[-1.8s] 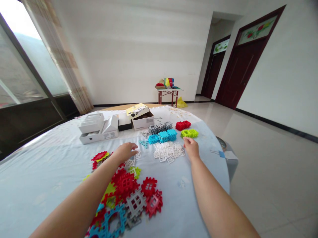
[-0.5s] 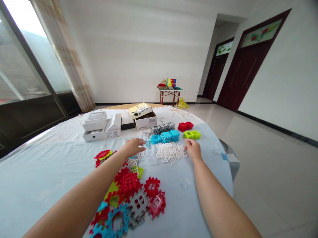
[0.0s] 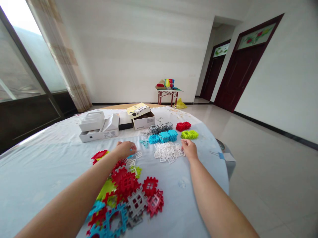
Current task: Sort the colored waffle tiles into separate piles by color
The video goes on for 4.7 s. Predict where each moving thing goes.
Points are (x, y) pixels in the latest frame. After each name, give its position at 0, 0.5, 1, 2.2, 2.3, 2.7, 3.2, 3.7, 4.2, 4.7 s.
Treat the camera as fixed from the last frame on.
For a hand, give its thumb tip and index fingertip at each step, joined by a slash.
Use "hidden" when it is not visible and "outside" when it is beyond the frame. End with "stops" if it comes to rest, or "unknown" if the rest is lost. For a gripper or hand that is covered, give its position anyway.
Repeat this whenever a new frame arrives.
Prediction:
small white window piece: (133, 151) (151, 140) (150, 147) stops
small white window piece: (139, 155) (139, 155) (140, 153) (158, 141) hidden hidden hidden hidden hidden hidden
blue waffle tile with hole: (130, 156) (130, 156) (130, 156) (130, 156) (130, 156) (130, 151) (134, 147) (137, 144) (152, 139) (154, 139)
left hand: (136, 151)/(135, 151) (147, 140)/(147, 140) (141, 156)/(140, 153) (155, 140)/(155, 137) (148, 140)/(148, 139) (132, 154)/(131, 151) (134, 143)/(130, 147) (138, 148)/(135, 142) (153, 137)/(150, 129) (130, 149)/(129, 148)

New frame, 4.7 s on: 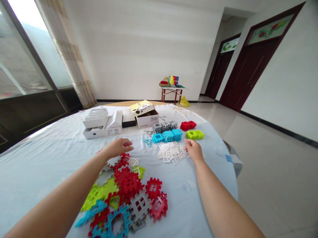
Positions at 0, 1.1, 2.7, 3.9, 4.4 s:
solid red waffle tile: (100, 152) (118, 145) (128, 139) stops
lime green waffle tile: hidden hidden (121, 144) (200, 129) (198, 132)
left hand: (134, 147)/(132, 146) (120, 148)/(122, 142) (124, 142)/(123, 144) (120, 137)/(121, 138) (99, 145)/(100, 147)
right hand: (187, 142)/(185, 141) (187, 143)/(185, 142) (187, 143)/(184, 142) (198, 132)/(201, 129) (193, 132)/(195, 129)

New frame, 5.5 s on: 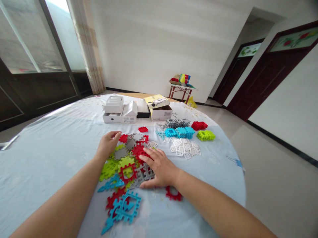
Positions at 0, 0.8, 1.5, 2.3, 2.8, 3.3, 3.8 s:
heap of mixed-color waffle tiles: (129, 168) (131, 162) (131, 163) (124, 156) (127, 154) (128, 151) (131, 152)
red waffle tile with window: (167, 174) (167, 174) (167, 174) (154, 144) (154, 145) (153, 147) (152, 148)
left hand: (122, 134)/(122, 134) (112, 130)/(114, 131) (115, 131)/(117, 132) (106, 130)/(110, 131) (108, 131)/(112, 131) (112, 131)/(116, 131) (115, 131)/(119, 131)
right hand: (143, 191)/(140, 157) (115, 233)/(106, 195) (164, 208)/(154, 172) (128, 174)/(129, 151) (123, 187)/(121, 175) (141, 156)/(142, 144) (157, 146)/(155, 139)

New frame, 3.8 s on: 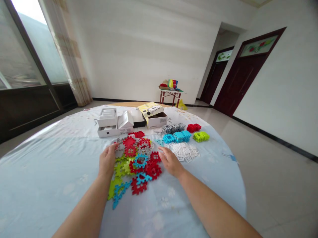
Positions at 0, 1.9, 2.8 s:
red waffle tile with window: (156, 157) (167, 143) (194, 125)
right hand: (160, 155)/(157, 148) (168, 150)/(166, 139) (194, 123)/(195, 121)

